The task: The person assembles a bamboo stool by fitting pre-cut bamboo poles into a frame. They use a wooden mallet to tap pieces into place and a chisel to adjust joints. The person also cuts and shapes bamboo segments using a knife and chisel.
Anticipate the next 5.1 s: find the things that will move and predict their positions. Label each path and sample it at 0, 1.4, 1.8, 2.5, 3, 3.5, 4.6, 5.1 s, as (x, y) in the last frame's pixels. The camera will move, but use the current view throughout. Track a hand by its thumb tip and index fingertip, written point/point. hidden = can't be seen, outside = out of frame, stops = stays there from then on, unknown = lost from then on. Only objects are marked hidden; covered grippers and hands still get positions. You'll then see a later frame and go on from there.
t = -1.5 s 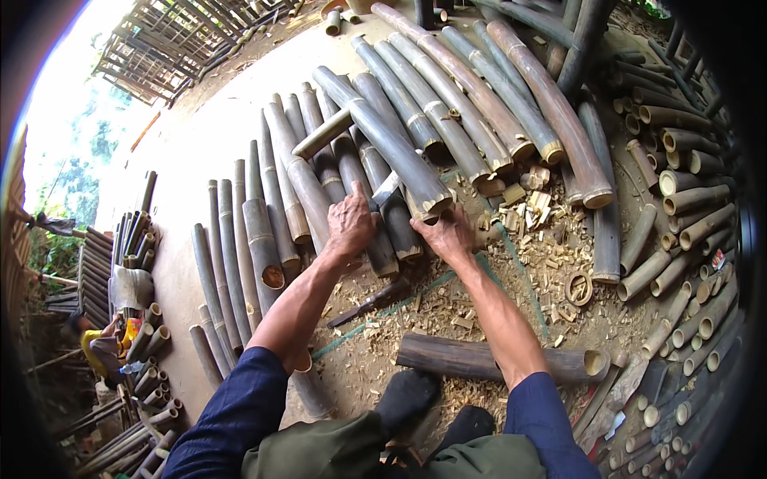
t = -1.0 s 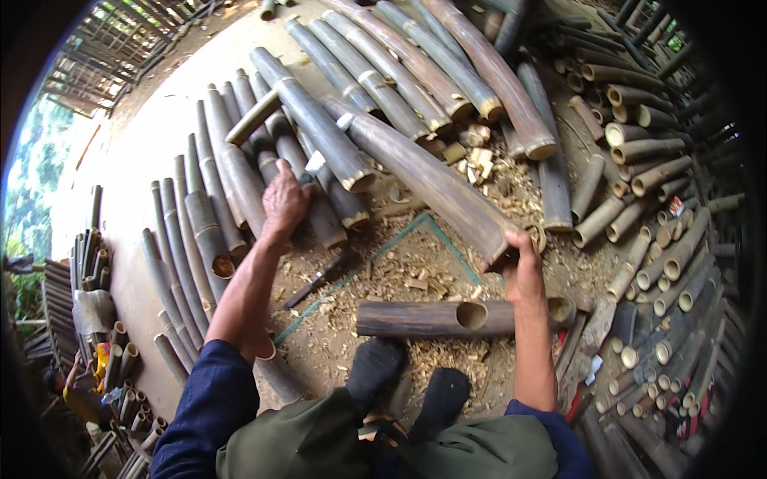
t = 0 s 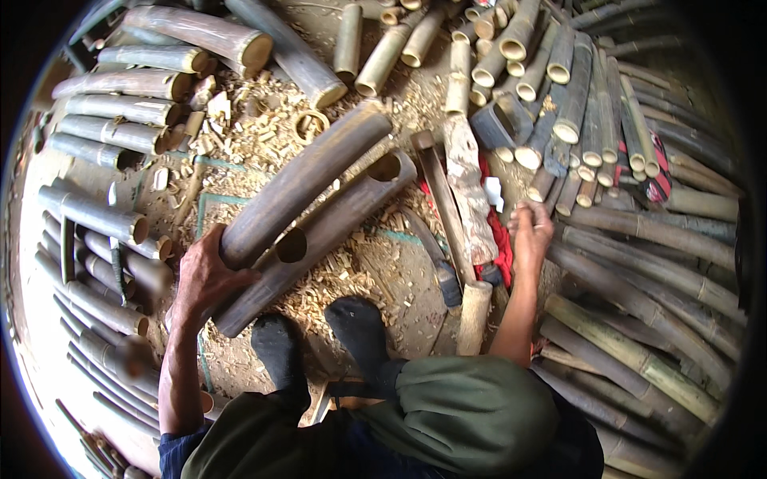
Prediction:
plain dark brown bamboo pole: (302, 186) (280, 218) (267, 231) (268, 234) (279, 223) (287, 218) (283, 221) (278, 221)
dark brown bamboo pole with two holes: (318, 239) (318, 239) (318, 239) (304, 259) (308, 249) (313, 250) (309, 253) (306, 254)
curved knife with wrapped wooden handle: hidden (437, 215) (425, 201) (422, 212) (413, 194) (412, 200) (403, 206) (394, 212)
left hand: (251, 275)/(228, 237) (248, 274)/(238, 237) (237, 288)/(223, 245) (256, 268)/(232, 238) (292, 303)/(249, 234) (317, 277)/(276, 204) stops
right hand: (521, 205)/(517, 201) (419, 209)/(428, 189) (406, 205)/(417, 185) (394, 200)/(404, 181) (390, 191)/(382, 167) (387, 194)/(382, 173) (397, 207)/(403, 204) (393, 223)/(398, 220)

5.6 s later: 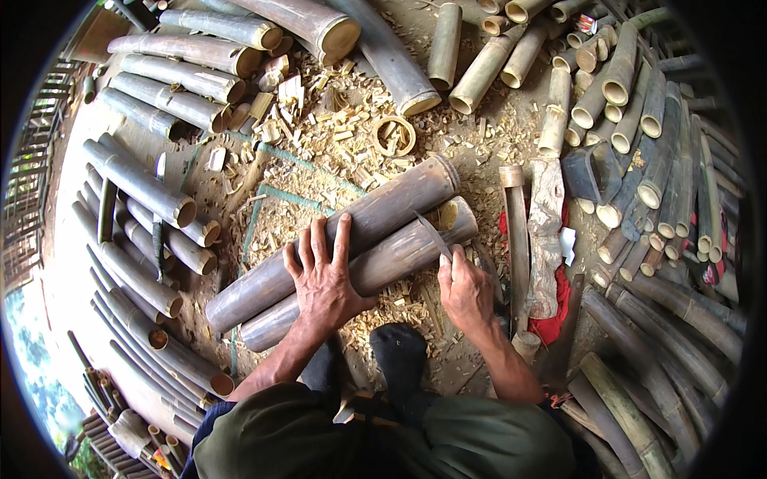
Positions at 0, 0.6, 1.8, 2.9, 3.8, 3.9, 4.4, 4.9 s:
plain dark brown bamboo pole: (333, 239) (305, 256) (286, 269) (278, 281) (283, 275) (286, 272) (280, 280) (278, 281)
dark brown bamboo pole with two holes: (363, 274) (351, 277) (343, 284) (341, 285) (353, 276) (361, 273) (350, 280) (352, 279)
curved knife with wrapped wooden handle: (446, 254) (447, 277) (362, 303) (314, 338) (286, 341) (281, 349) (274, 363) (285, 342)
left hand: (371, 298)/(344, 216) (366, 302)/(333, 219) (319, 319)/(278, 251) (334, 310)/(285, 247) (328, 269)/(297, 238) (326, 267)/(298, 237) (320, 271)/(294, 241) unknown
right hand: (443, 260)/(449, 252) (441, 276)/(441, 267) (364, 318)/(368, 311) (310, 321)/(305, 302) (263, 327)/(280, 318) (251, 310)/(262, 297) (257, 346)/(259, 325) (268, 326)/(270, 309)

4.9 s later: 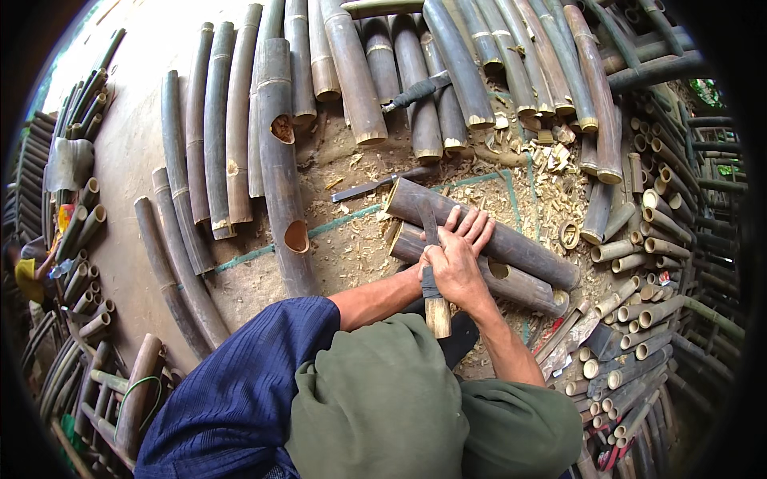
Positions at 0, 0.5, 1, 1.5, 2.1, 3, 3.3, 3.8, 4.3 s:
plain dark brown bamboo pole: (483, 234) (482, 232) (492, 235) (499, 235) (538, 139) (554, 73) stops
dark brown bamboo pole with two holes: (487, 275) (489, 276) (483, 269) (488, 274) (488, 274) (488, 274) (496, 270) (635, 326) (591, 397)
curved knife with wrapped wooden handle: (433, 269) (438, 274) (524, 347) (478, 355) (478, 353) (486, 361) stops
right hand: (431, 247)/(431, 235) (443, 239)/(446, 222) (528, 337)/(542, 337) (466, 355)/(481, 356) (464, 353)/(480, 354) (493, 330)/(533, 317) (469, 284)/(487, 250) (579, 350)/(598, 358) (567, 387)/(579, 400)

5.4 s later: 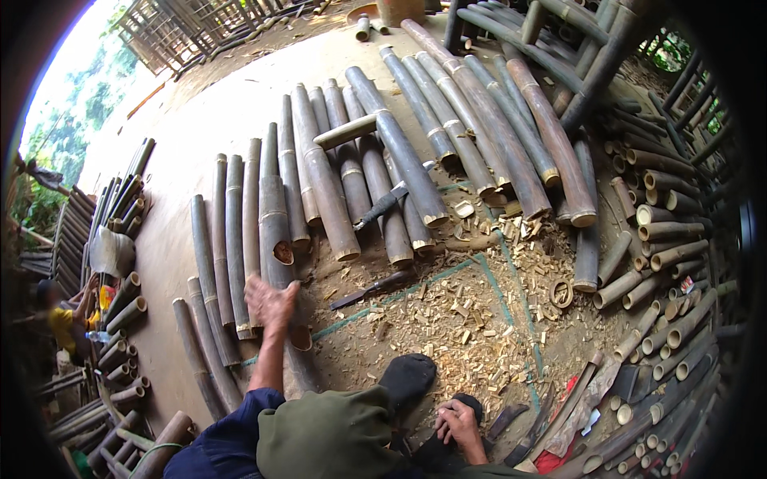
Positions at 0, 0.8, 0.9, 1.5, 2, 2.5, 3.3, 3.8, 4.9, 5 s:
grey bamboo pole with two orange holes: (282, 278) (326, 220) (327, 192) (391, 186) (526, 310) (495, 320) (496, 316) (512, 319) stops
pale worn wooden block: (584, 405) (587, 409) (585, 410) (575, 366) (540, 312) (540, 314) (533, 314) (535, 325) stops
H-shaped bamboo frame: (349, 135) (349, 135) (349, 135) (349, 135) (349, 135) (349, 135) (349, 135) (340, 132) (656, 22) (677, 97)
left hand: (300, 285)/(259, 276) (338, 280)/(317, 249) (348, 256)/(322, 224) (393, 202)/(382, 162) (469, 333)/(481, 297) (473, 340)/(474, 310) (501, 343)/(508, 296) (363, 222)/(336, 227) (556, 24)/outside unknown
right hand: (442, 409)/(437, 411) (556, 431)/(576, 438) (553, 430)/(573, 436) (535, 410)/(568, 403) (516, 357)/(542, 351) (520, 359)/(546, 351) (530, 369)/(555, 355) (526, 437)/(534, 433) (559, 375)/(645, 293) (561, 351)/(637, 316)

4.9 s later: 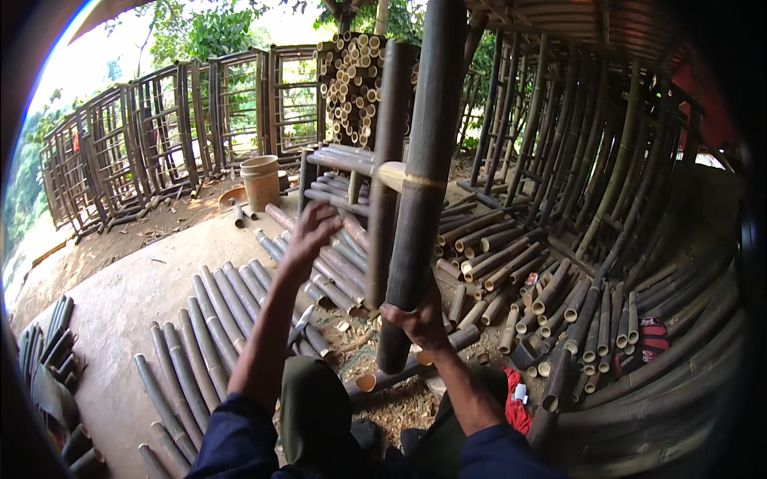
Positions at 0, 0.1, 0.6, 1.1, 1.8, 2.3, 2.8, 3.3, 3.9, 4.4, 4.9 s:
H-shaped bamboo frame: (393, 177) (414, 201) (423, 252) (397, 304) (384, 308) (420, 326) (431, 343) (434, 347) (437, 397) (435, 403) (448, 396)
wooden club mallet: (505, 477) (505, 477) (505, 477) (505, 477) (505, 477) (492, 476) (502, 449) (532, 431) (612, 370) (618, 398) hidden
left hand: (342, 225)/(335, 203) (382, 178)/(372, 156) (393, 237)/(382, 215) (339, 305)/(345, 271) (310, 241)/(306, 229) (379, 300)/(353, 249) (404, 390)/(399, 322) (414, 383)/(412, 317) outside/(502, 450) outside/(503, 469) outside/(520, 459)
right hand: (387, 306)/(401, 272) (397, 315)/(420, 287) (450, 298)/(485, 271) (432, 319)/(440, 299) (529, 395)/(537, 386) outside outside/(506, 476) (517, 460)/(535, 439) (580, 422)/(594, 397) (588, 448)/(610, 424) (663, 428)/(684, 401)

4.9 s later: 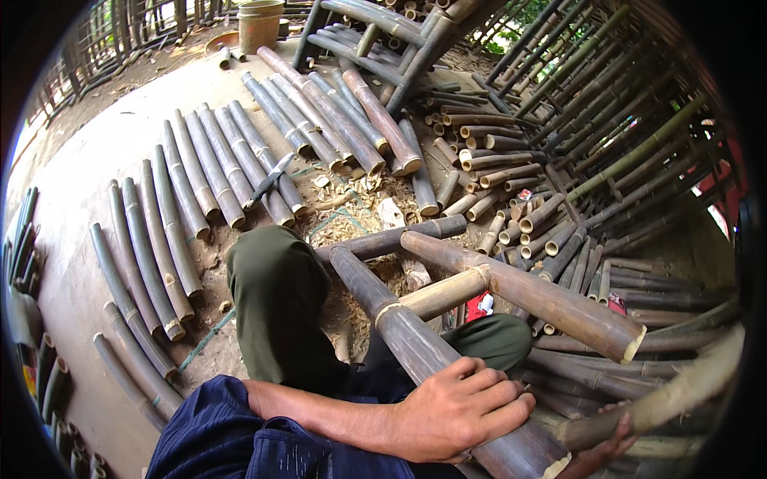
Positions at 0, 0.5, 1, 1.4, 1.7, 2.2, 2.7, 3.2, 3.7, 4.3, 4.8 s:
grey bamboo pole with two orange holes: (389, 242) (389, 242) (389, 242) (389, 242) (389, 242) (389, 242) (389, 242) (367, 249) (361, 245) (360, 241) hidden
H-shaped bamboo frame: (443, 293) (438, 293) (439, 301) (432, 272) (417, 200) (392, 135) (391, 120) (391, 120) (391, 120) (391, 120) (498, 160)
wooden club mallet: (665, 398) (671, 424) (629, 356) (647, 351) (661, 243) (573, 109) (472, 44) (434, 69) (394, 47) (394, 36) hidden
left hand: (486, 431)/(526, 397) (477, 433)/(522, 395) (467, 449)/(517, 416) (516, 413)/(552, 359) (541, 95)/(489, 32) outside (313, 29)/(338, 34) (308, 279)/(305, 263) (314, 280)/(311, 258) (305, 188)/(304, 179) (507, 220)/(495, 140)
right hand: (616, 411)/(634, 398) (646, 421)/(664, 417) (575, 406)/(615, 397) (623, 373)/(637, 352) (623, 283)/(629, 252) (572, 116)/(563, 107) (459, 25)/outside (403, 27)/outside outside outside (690, 234)/(638, 106)

